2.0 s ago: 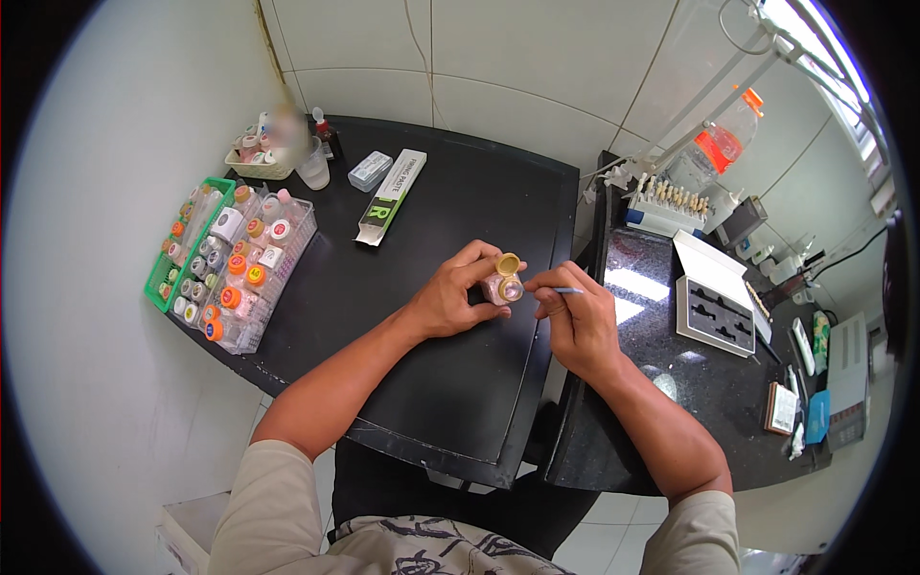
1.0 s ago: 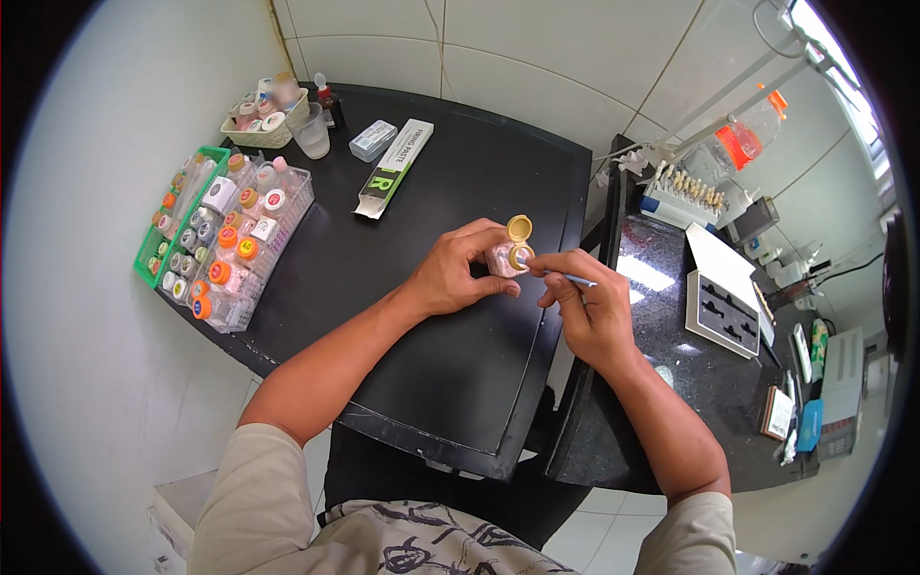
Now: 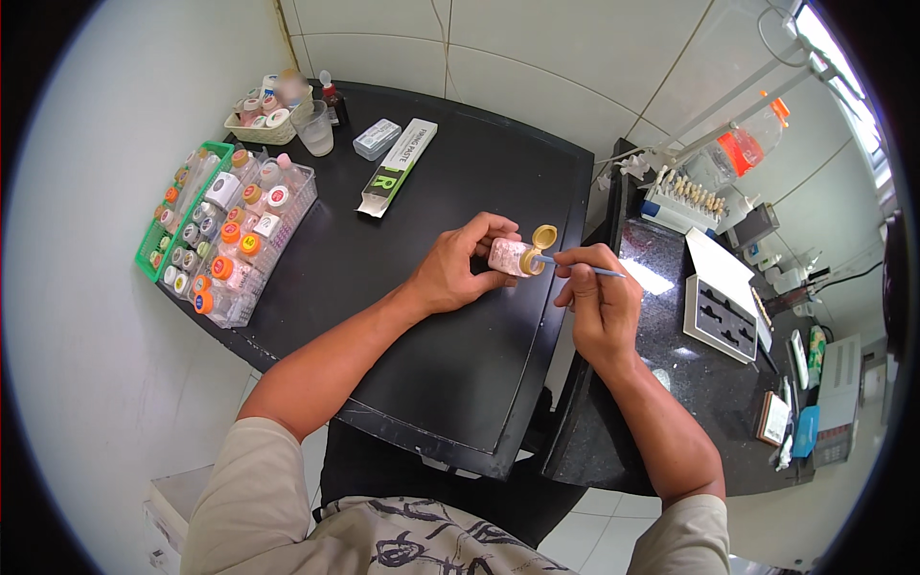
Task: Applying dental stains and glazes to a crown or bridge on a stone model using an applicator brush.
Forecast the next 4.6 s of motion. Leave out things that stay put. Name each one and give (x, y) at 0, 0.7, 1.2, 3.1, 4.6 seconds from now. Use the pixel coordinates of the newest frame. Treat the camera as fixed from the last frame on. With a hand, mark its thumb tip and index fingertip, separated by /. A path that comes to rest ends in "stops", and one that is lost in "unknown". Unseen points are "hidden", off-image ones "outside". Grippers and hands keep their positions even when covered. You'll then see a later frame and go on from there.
thin blue applicator brush: (579, 267) (577, 264) (574, 264) (562, 272) (561, 275)
right hand: (568, 264)/(555, 259) (570, 264)/(554, 259) (571, 260)/(556, 256) (557, 267)/(541, 258) (544, 273)/(536, 264)

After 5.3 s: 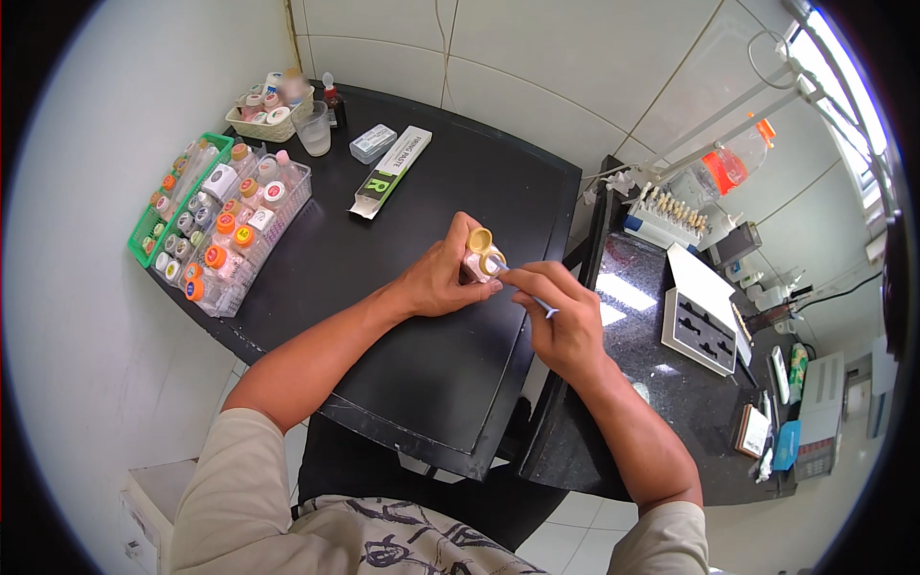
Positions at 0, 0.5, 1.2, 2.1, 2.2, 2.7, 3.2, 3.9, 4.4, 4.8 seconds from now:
thin blue applicator brush: (529, 295) (546, 286) (539, 281) (537, 283) (536, 285) (539, 285) (534, 285) (531, 287) (533, 284) (550, 278)
left hand: (498, 287)/(479, 239) (493, 284)/(496, 250) (495, 285)/(480, 234) (498, 283)/(482, 232) (496, 283)/(479, 235) (500, 283)/(501, 236) (500, 282)/(481, 237) (491, 284)/(499, 247) (492, 296)/(489, 244) (496, 289)/(487, 249)
right hand: (521, 288)/(515, 275) (531, 282)/(526, 270) (527, 283)/(518, 272) (530, 281)/(520, 269) (530, 281)/(519, 269) (535, 280)/(517, 269) (526, 285)/(520, 272) (524, 284)/(517, 274) (525, 280)/(515, 271) (536, 273)/(523, 269)

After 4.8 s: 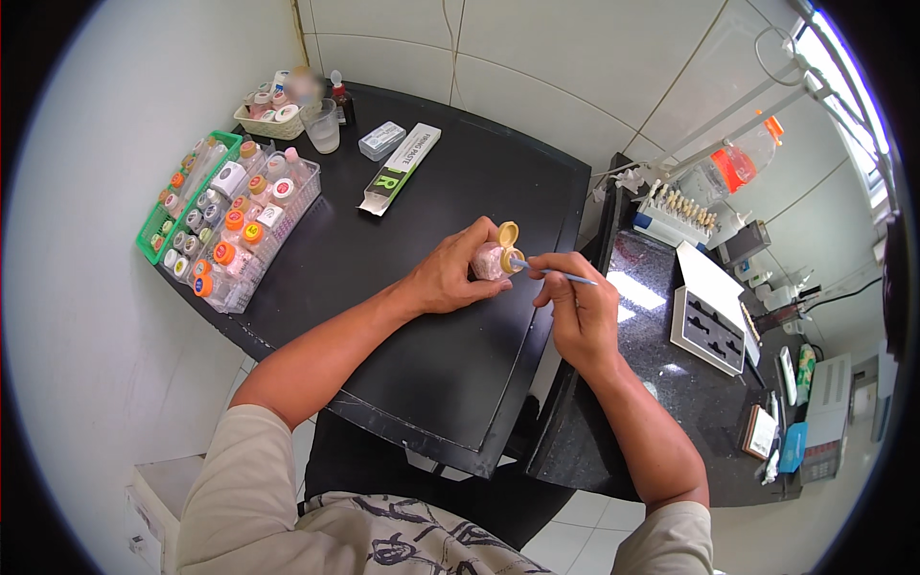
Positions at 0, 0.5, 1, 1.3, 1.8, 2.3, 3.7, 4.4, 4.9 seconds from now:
thin blue applicator brush: (559, 275) (561, 269) (566, 263) (567, 264) (558, 266) (560, 266) (562, 267) (557, 271) (574, 260)
left hand: (505, 286)/(497, 245) (503, 278)/(512, 240) (504, 279)/(503, 241) (508, 286)/(517, 244) (507, 278)/(494, 227) (508, 270)/(505, 226) (509, 285)/(499, 229) (507, 287)/(513, 244) (507, 285)/(524, 228)
right hand: (545, 270)/(533, 265) (553, 266)/(538, 262) (567, 258)/(546, 255) (565, 257)/(542, 259) (558, 260)/(541, 255) (561, 259)/(543, 250) (554, 264)/(539, 260) (552, 264)/(536, 255) (577, 253)/(553, 254)

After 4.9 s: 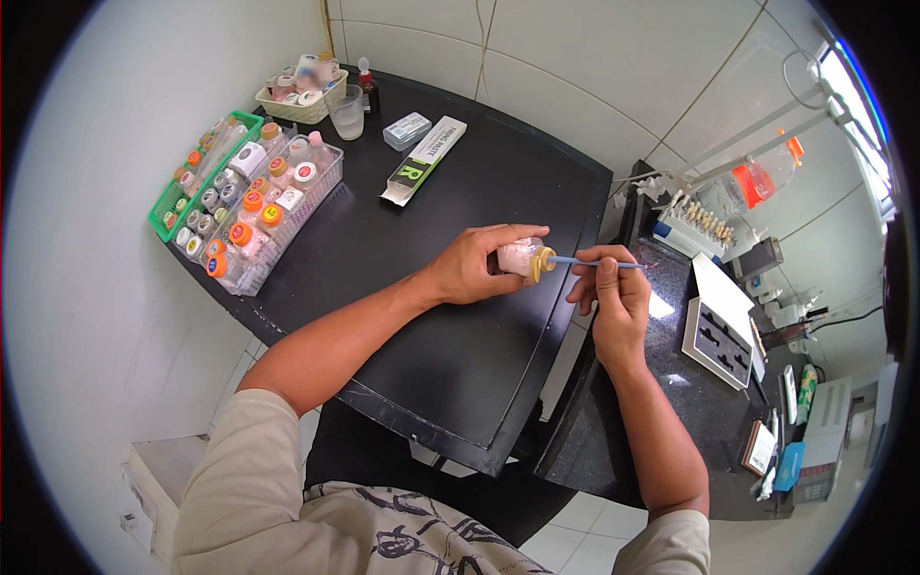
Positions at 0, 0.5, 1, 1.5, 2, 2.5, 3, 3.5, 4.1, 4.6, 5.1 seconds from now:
thin blue applicator brush: (594, 263) (592, 261) (596, 259) (593, 262) (589, 267) (583, 272) (587, 266) (584, 274) (587, 273) (577, 276) (577, 275)
left hand: (525, 283)/(544, 227) (533, 272)/(520, 233) (527, 270)/(527, 232) (530, 283)/(529, 244) (529, 283)/(533, 240) (531, 277)/(536, 227) (524, 267)/(516, 224) (526, 274)/(521, 233) (526, 277)/(535, 235) (532, 283)/(519, 224) (521, 279)/(531, 228)
right hand: (597, 256)/(573, 256) (596, 252)/(571, 252) (606, 256)/(580, 251) (591, 257)/(571, 249) (592, 260)/(570, 258) (583, 265)/(568, 256) (587, 267)/(573, 256) (574, 272)/(560, 257) (580, 266)/(566, 262) (572, 272)/(561, 265) (571, 270)/(561, 262)

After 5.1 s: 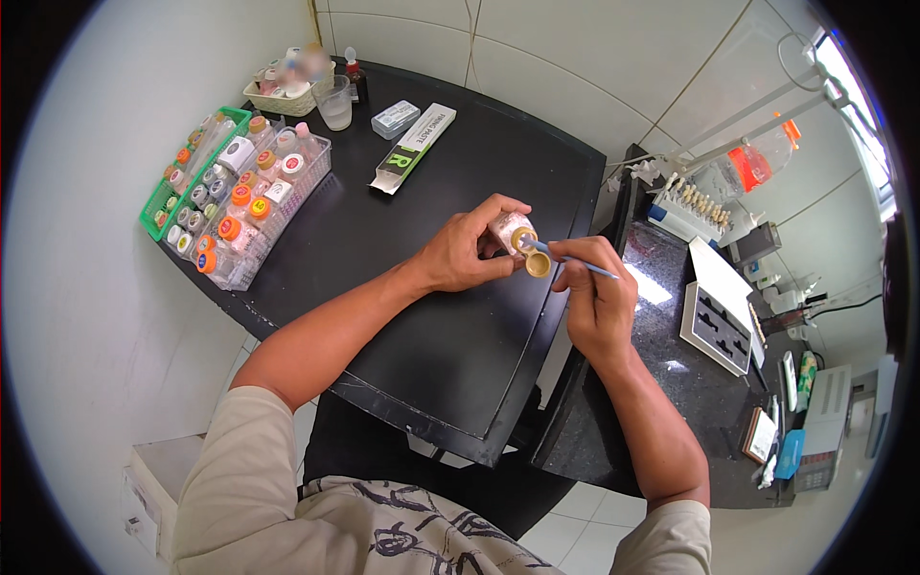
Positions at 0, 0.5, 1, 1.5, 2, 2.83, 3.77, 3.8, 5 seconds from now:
left hand: (515, 266)/(525, 214) (514, 265)/(529, 217) (511, 268)/(525, 223) (513, 263)/(534, 210) (517, 262)/(505, 216) (518, 256)/(512, 215) (528, 263)/(509, 216) (529, 263)/(509, 216) (521, 265)/(529, 221)

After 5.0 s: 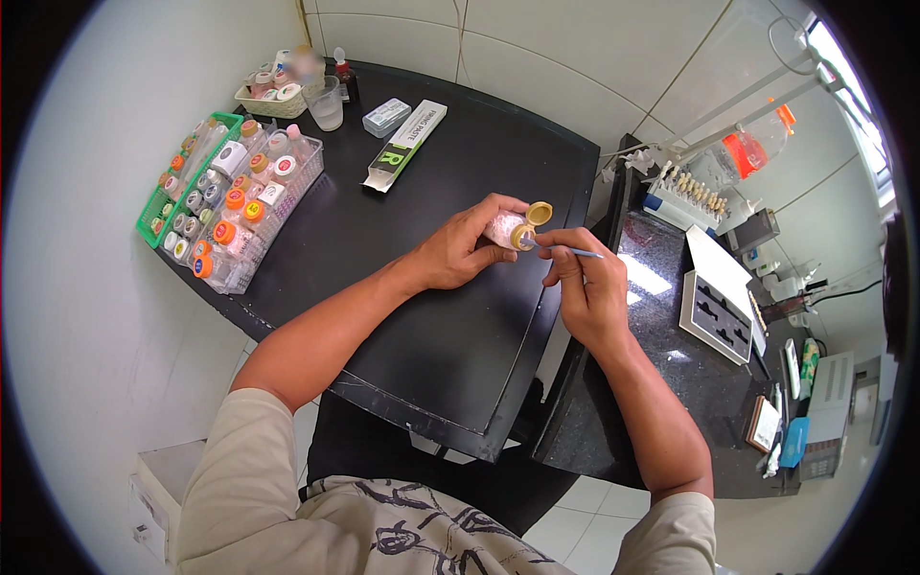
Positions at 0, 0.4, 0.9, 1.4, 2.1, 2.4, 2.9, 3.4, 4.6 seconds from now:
left hand: (516, 259)/(524, 215) (519, 260)/(503, 210) (508, 254)/(510, 217) (515, 258)/(523, 218) (512, 255)/(509, 212) (514, 259)/(502, 207) (510, 255)/(515, 216) (511, 265)/(526, 229) (515, 256)/(513, 217)

